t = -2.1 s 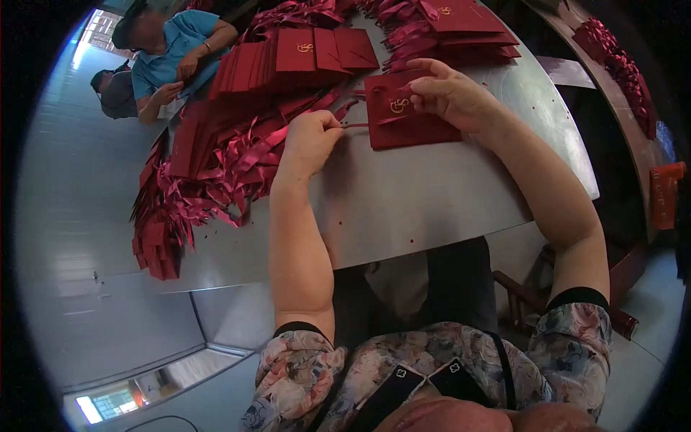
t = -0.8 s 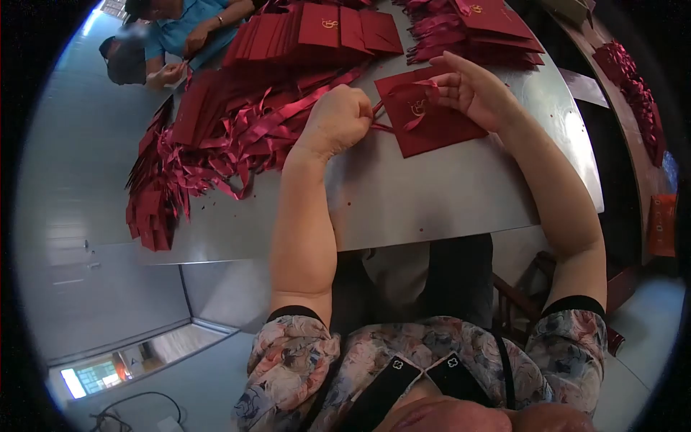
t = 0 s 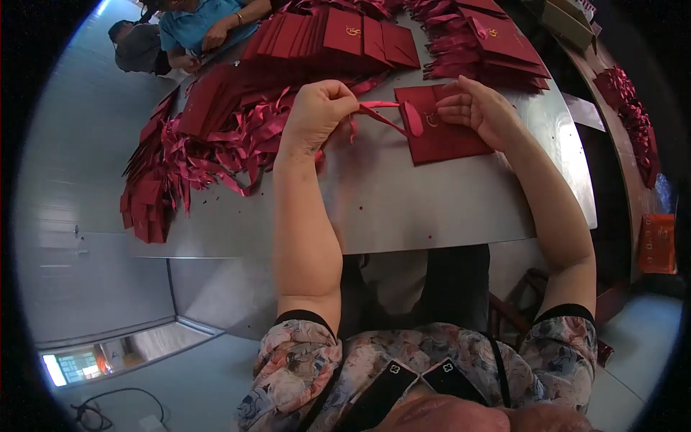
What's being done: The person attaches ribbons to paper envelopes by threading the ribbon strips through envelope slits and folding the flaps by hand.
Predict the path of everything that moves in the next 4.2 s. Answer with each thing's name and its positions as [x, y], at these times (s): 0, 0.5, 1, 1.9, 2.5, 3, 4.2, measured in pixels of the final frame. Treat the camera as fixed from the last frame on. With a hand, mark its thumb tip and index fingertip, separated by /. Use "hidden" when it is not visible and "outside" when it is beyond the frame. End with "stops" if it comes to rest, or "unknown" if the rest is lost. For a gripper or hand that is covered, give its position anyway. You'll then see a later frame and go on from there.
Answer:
red paper envelope with gold logo: [443, 125] [430, 114] [501, 167] [486, 177] [458, 151] [450, 128] [432, 122]
red satin ribbon: [387, 113] [380, 102] [432, 200] [431, 218] [412, 172] [408, 180] [410, 163]
red satin ribbon: hidden hidden hidden [598, 94] [474, 143] [515, 176] [433, 117]
left hand: [354, 103]/[354, 107] [358, 94]/[362, 91] [303, 61]/[319, 63] [444, 138]/[439, 160] [430, 123]/[433, 125] [419, 109]/[417, 103] [401, 91]/[411, 84]
right hand: [464, 76]/[447, 88] [445, 158]/[421, 108] [470, 105]/[466, 95] unknown

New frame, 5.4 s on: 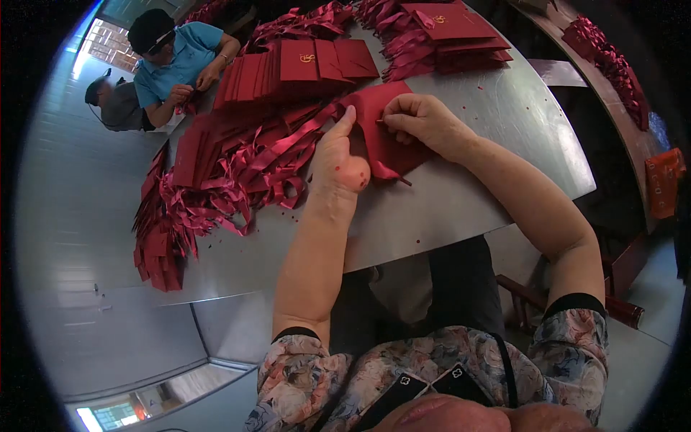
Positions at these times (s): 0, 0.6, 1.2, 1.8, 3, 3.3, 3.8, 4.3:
red paper envelope with gold logo: [391, 132] [405, 126] [410, 136] [414, 139] [415, 146] stops
red satin ribbon: [384, 172] [389, 179] [394, 183] [391, 189] [389, 190] [386, 191] [388, 193] [384, 198]
red satin ribbon: [389, 121] [392, 109] [396, 109] [399, 111] [448, 174] [450, 172] [454, 172] [399, 119]
left hand: [350, 105]/[368, 101] [366, 108]/[373, 100] [377, 113]/[379, 106] [380, 115]/[380, 109] [373, 118]/[379, 112] [371, 117]/[378, 111] [376, 118]/[382, 112] [383, 121]/[382, 115]
right hand: [386, 120]/[386, 123] [394, 108]/[393, 112] [398, 108]/[400, 106] [403, 108]/[405, 103] [393, 114]/[394, 118] [390, 125]/[393, 129] [399, 114]/[399, 109] [403, 117]/[406, 112]

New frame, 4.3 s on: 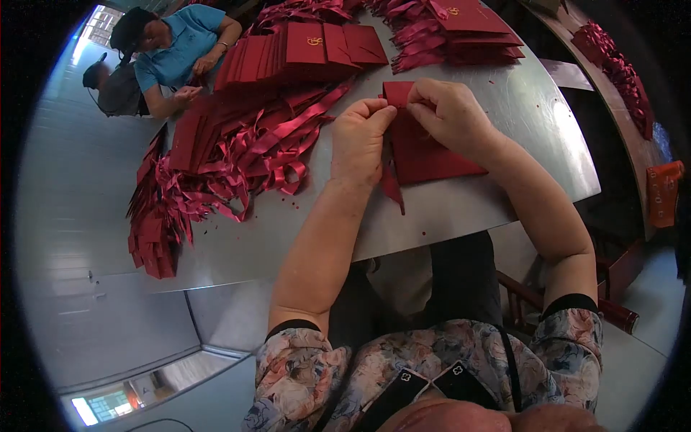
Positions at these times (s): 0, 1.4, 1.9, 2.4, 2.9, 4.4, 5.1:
red paper envelope with gold logo: [431, 136] [434, 140] [435, 144] [444, 152] [434, 148] [418, 127] [418, 111]
red satin ribbon: [391, 187] [390, 189] [389, 182] [381, 190] [375, 181] [364, 112] [368, 96]
red satin ribbon: [410, 107] [409, 112] [408, 109] [417, 121] [461, 146] [415, 115] [411, 94]
left hand: [394, 108]/[392, 102] [395, 113]/[394, 109] [392, 112]/[402, 105] [395, 128]/[402, 128] [369, 126]/[370, 128] [380, 125]/[367, 133] [383, 120]/[381, 113]
right hand: [414, 105]/[418, 100] [411, 110]/[416, 106] [409, 111]/[410, 105] [411, 133]/[410, 113] [430, 145]/[417, 112] [412, 109]/[405, 107] [416, 124]/[414, 119]

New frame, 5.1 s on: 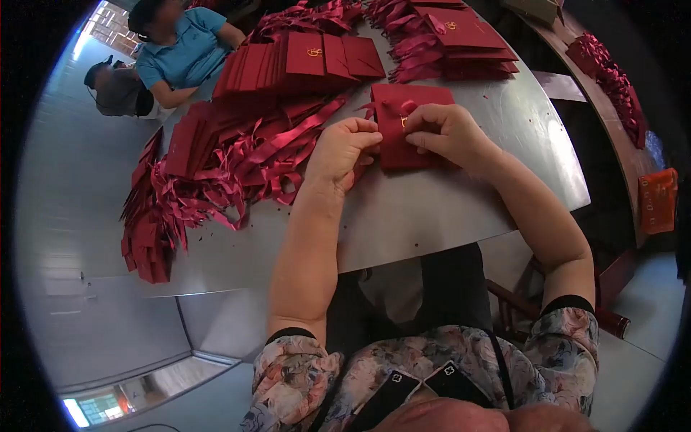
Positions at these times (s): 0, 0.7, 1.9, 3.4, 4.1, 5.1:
red paper envelope with gold logo: [415, 126] [407, 124] [409, 116] [405, 122] [398, 121] [410, 117]
red satin ribbon: [366, 110] [365, 103] hidden [328, 152] hidden [368, 99]
red satin ribbon: [408, 109] [404, 105] [405, 104] [403, 109] [395, 102] [403, 98]
left hand: [380, 134]/[378, 126] [384, 134]/[383, 121] [397, 136]/[393, 127] [391, 132]/[390, 123] [375, 124]/[371, 118] [388, 126]/[389, 122]
right hand: [412, 139]/[411, 134] [410, 140]/[408, 134] [413, 137]/[411, 131] [411, 133]/[410, 128] [404, 124]/[399, 118] [408, 135]/[403, 125]

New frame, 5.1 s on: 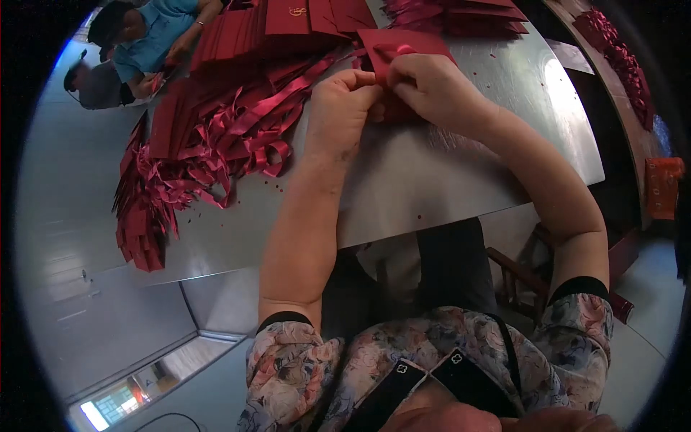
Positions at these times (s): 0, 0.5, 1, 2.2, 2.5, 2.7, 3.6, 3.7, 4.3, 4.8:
red paper envelope with gold logo: [408, 73] [410, 75] [412, 72] [417, 71] [421, 69] [417, 78] stops
red satin ribbon: [357, 54] [356, 59] [367, 54] [363, 49] [370, 49] [372, 65] [380, 65] [381, 65] [370, 105] [370, 105]
red satin ribbon: [399, 52] [400, 53] [403, 54] [404, 51] [416, 53] [412, 60] [436, 95] [435, 93] [416, 57] [410, 55]
left hand: [382, 84]/[383, 79] [380, 87]/[381, 83] [387, 88]/[384, 79] [386, 84]/[388, 75] [390, 94]/[394, 85] [400, 110]/[405, 107] [399, 107]/[401, 106] [394, 108]/[395, 107] [349, 86]/[346, 79] [360, 90]/[352, 87]
right hand: [406, 93]/[400, 82] [400, 96]/[393, 87] [403, 87]/[400, 83] [404, 103]/[403, 90] [404, 96]/[412, 90] [404, 99]/[409, 95] [430, 44]/[437, 50] [433, 39]/[440, 44] [428, 52]/[421, 36] [429, 53]/[417, 34]

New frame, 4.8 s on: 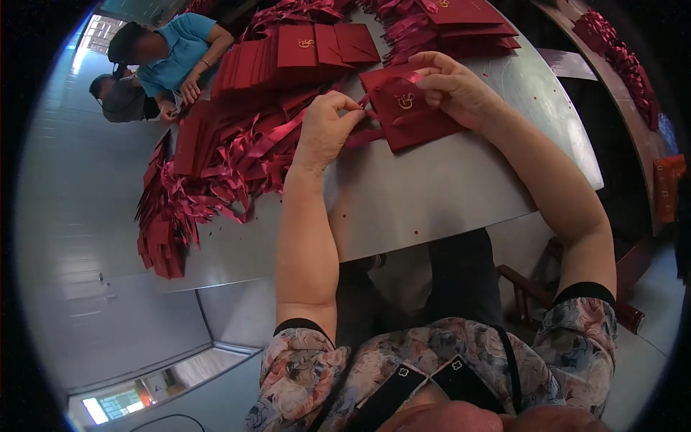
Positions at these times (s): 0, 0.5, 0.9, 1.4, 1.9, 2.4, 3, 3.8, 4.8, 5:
red paper envelope with gold logo: [413, 106] [412, 107] [416, 94] [415, 104] [418, 108] [431, 119] [432, 120] [443, 118] stops
red satin ribbon: [362, 138] [362, 138] [362, 138] [362, 138] [348, 153] [368, 172] [364, 185] [384, 185] [375, 182] [377, 182]
red satin ribbon: [405, 82] [367, 118] [365, 91] [385, 105] [391, 108] [405, 112] [406, 127] [403, 140] [403, 134] [406, 135]
left hand: [362, 117]/[356, 114] [314, 127]/[307, 129] [322, 107]/[317, 90] [360, 93]/[358, 95] [375, 98]/[373, 96] [388, 104]/[388, 101] [390, 116]/[384, 113] stops
right hand: [420, 79]/[410, 61] [428, 53]/[417, 63] [427, 58]/[416, 66] [409, 86]/[406, 92] [403, 89]/[408, 96] [408, 105]/[413, 95] [411, 109]/[413, 103] [408, 127]/[406, 118] [410, 113]/[411, 107] [411, 115]/[412, 108]

